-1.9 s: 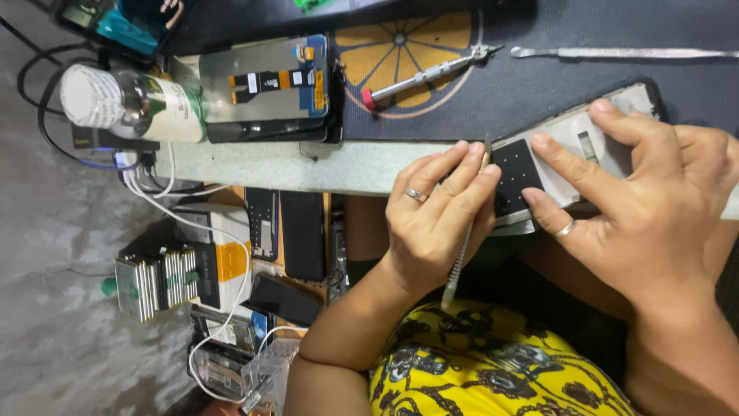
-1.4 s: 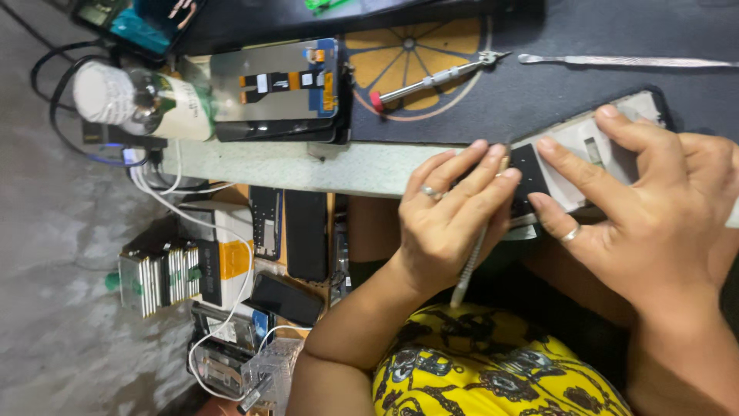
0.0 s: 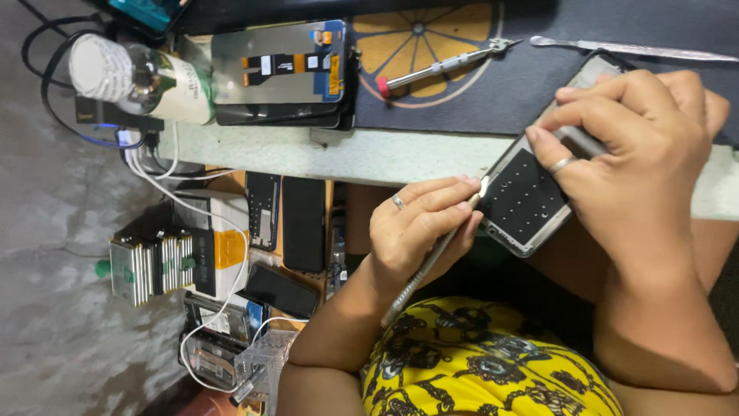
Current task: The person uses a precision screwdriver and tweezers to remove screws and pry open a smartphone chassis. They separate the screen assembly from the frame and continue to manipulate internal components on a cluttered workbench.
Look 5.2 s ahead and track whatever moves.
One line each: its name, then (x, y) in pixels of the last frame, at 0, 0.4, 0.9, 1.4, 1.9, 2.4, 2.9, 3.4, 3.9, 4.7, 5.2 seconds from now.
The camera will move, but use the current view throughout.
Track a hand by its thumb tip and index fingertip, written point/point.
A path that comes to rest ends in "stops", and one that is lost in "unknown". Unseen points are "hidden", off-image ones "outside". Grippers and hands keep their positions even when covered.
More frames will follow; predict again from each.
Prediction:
metal precision knife: (439, 248) (447, 253) (455, 258) (456, 269) (457, 272) (442, 284) (448, 281) (453, 273) (446, 282) (476, 246) (473, 250)
left hand: (479, 207)/(464, 204) (487, 205)/(472, 203) (488, 201)/(477, 204) (483, 209)/(472, 210) (484, 220)/(474, 216) (475, 230)/(460, 232) (474, 217)/(463, 219) (481, 207)/(470, 208) (470, 216)/(459, 220) (498, 186)/(484, 195) (498, 187)/(485, 194)
right hand: (553, 152)/(558, 141) (562, 143)/(563, 132) (572, 144)/(564, 126) (568, 144)/(562, 124) stops

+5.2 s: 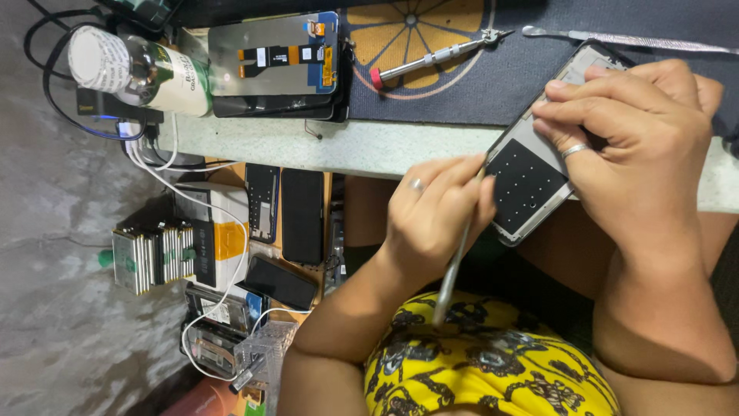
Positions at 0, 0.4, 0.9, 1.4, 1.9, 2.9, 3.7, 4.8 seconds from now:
smartphone chassis frame: (552, 143) (552, 143) (554, 143) (549, 142) (547, 147) (548, 146) (553, 144) (544, 158)
metal precision knife: (464, 240) (442, 262) (448, 254) (437, 262) (428, 275) (442, 258) (480, 213) (466, 232)
left hand: (490, 177)/(476, 184) (475, 194)/(460, 201) (476, 198)/(465, 197) (466, 217)/(458, 205) (459, 223)/(448, 217) (474, 211)/(468, 200) (508, 169)/(503, 158) (498, 185)/(484, 185)
right hand: (559, 139)/(553, 117) (559, 138)/(553, 116) (557, 138)/(552, 116) (558, 140)/(553, 116) (555, 139)/(553, 118) (554, 140)/(551, 119) (552, 135)/(553, 118) (535, 151)/(552, 111)

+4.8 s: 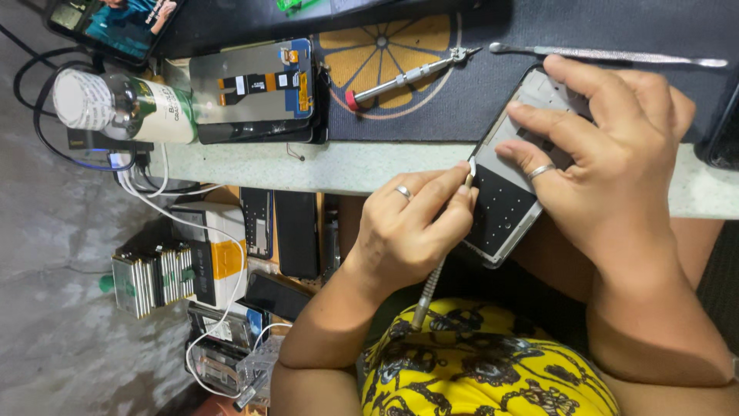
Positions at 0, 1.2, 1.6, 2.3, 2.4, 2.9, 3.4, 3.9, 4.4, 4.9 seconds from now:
metal precision knife: (446, 246) (451, 230) (452, 227) (452, 231) (456, 223) (464, 212) (470, 204) (466, 201) (460, 209) (455, 213)
left hand: (474, 197)/(460, 199) (478, 187)/(461, 192) (478, 184)/(462, 188) (483, 177)/(471, 182) (487, 171)/(476, 176) (492, 164)/(481, 166) (494, 160)/(479, 165) (491, 161)/(479, 162) (485, 167)/(474, 171) (482, 170)/(471, 171)
right hand: (512, 160)/(524, 120) (512, 159)/(523, 120) (513, 160)/(521, 122) (512, 156)/(524, 123) (513, 156)/(524, 123) (518, 156)/(533, 130) (518, 154)/(535, 131) (513, 155)/(534, 130) stops

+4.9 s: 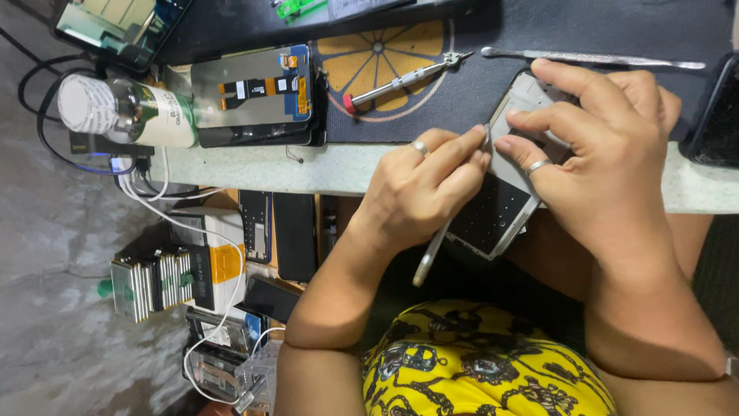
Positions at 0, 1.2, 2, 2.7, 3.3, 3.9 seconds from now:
metal precision knife: (454, 208) (444, 220) (448, 225) (448, 221) (446, 224) (465, 201)
left hand: (479, 166)/(469, 167) (470, 178)/(461, 171) (470, 183)/(461, 181) (467, 187)/(463, 175) (471, 179)/(462, 175) (488, 169)/(487, 154)
right hand: (510, 151)/(525, 130) (527, 149)/(512, 139) (521, 151)/(516, 132) (517, 130)/(526, 132) (592, 76)/(585, 89) (524, 129)/(537, 103)

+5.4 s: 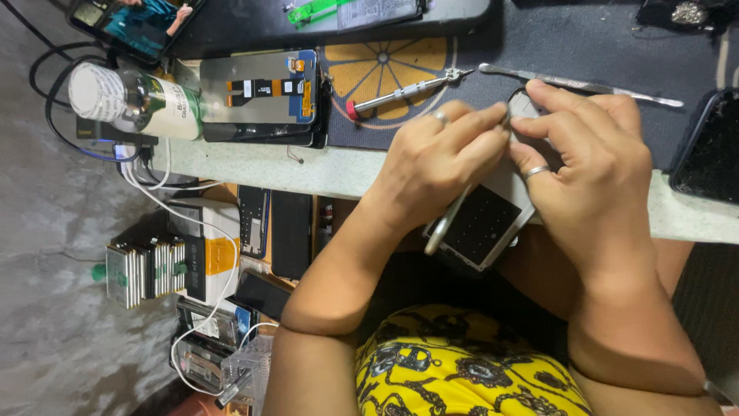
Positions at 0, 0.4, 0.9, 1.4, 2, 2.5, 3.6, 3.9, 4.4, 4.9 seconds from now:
metal precision knife: (469, 183) (476, 171) (463, 187) (416, 240) (442, 221) (446, 219) (446, 221) (445, 224) (455, 213) (469, 211)
left hand: (494, 154)/(496, 136) (498, 144)/(501, 127) (488, 157)/(488, 141) (458, 196)/(452, 182) (464, 178)/(466, 158) (468, 177)/(472, 156) (470, 178)/(473, 153) (468, 182)/(471, 158) (472, 171)/(478, 143) (477, 163)/(484, 136)
right hand: (513, 148)/(528, 129) (514, 149)/(525, 134) (511, 153)/(525, 136) (507, 153)/(502, 127) (509, 153)/(502, 132) (509, 154)/(505, 134) (499, 160)/(503, 138) (500, 158)/(500, 142) (500, 159)/(496, 140) (498, 162)/(498, 133)

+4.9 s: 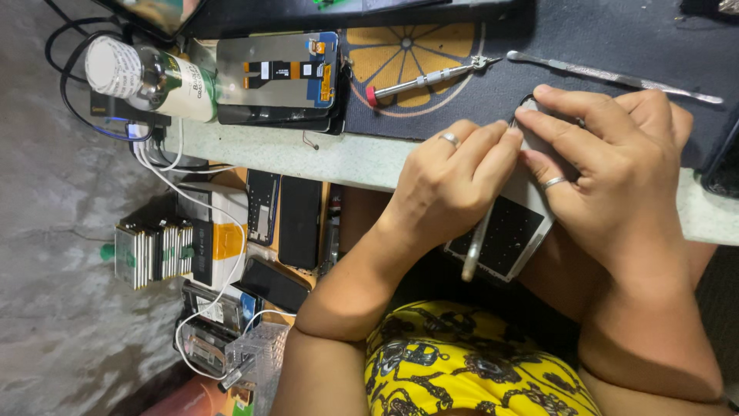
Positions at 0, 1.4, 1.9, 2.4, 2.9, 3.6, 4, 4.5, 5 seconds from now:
smartphone chassis frame: (520, 188) (518, 202) (520, 202) (518, 201) (521, 199) (514, 198) (509, 197) stops
metal precision knife: (491, 205) (498, 211) (485, 203) (467, 204) (449, 194) (470, 202) stops
left hand: (503, 156)/(512, 127) (500, 158)/(508, 126) (504, 157)/(506, 127) (494, 150)/(499, 131) (492, 150)/(488, 136) (487, 173)/(496, 145) stops
right hand: (523, 156)/(526, 125) (518, 168)/(515, 121) (519, 168)/(516, 117) (516, 167)/(530, 103) (513, 168)/(528, 104) (526, 111)/(529, 109) (531, 114)/(541, 124) (536, 107)/(545, 125) (545, 114)/(557, 114)

